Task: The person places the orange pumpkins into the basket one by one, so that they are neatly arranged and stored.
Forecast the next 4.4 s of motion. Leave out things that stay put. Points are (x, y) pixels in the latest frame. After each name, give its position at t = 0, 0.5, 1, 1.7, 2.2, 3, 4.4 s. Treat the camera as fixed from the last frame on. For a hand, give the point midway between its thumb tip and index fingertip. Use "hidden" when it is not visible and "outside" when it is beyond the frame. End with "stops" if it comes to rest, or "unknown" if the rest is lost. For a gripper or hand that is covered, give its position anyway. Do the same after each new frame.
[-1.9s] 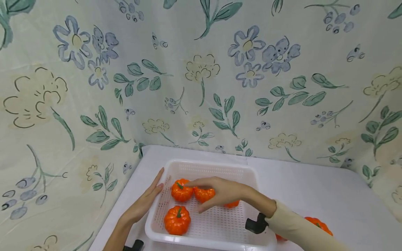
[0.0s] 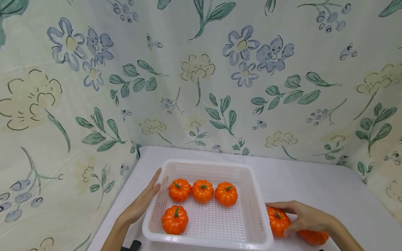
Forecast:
small orange pumpkin: (277, 222) (277, 219) (278, 204) (262, 185) (231, 189) (204, 205) (201, 219)
right hand: (276, 219) (277, 215) (280, 199) (265, 182) (235, 185) (205, 206) (200, 220)

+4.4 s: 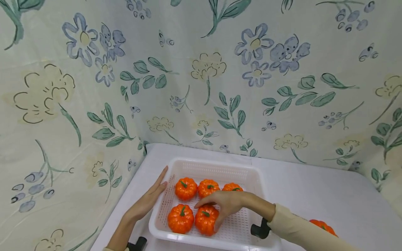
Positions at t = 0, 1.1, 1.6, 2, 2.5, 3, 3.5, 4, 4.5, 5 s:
small orange pumpkin: (322, 229) (322, 229) (322, 229) (332, 238) (327, 237) (322, 236) (314, 216) (295, 197) (263, 203) (249, 211)
right hand: (207, 220) (289, 188) (328, 211) (328, 230) (320, 229) (316, 227) (309, 210) (286, 193) (255, 201) (241, 213)

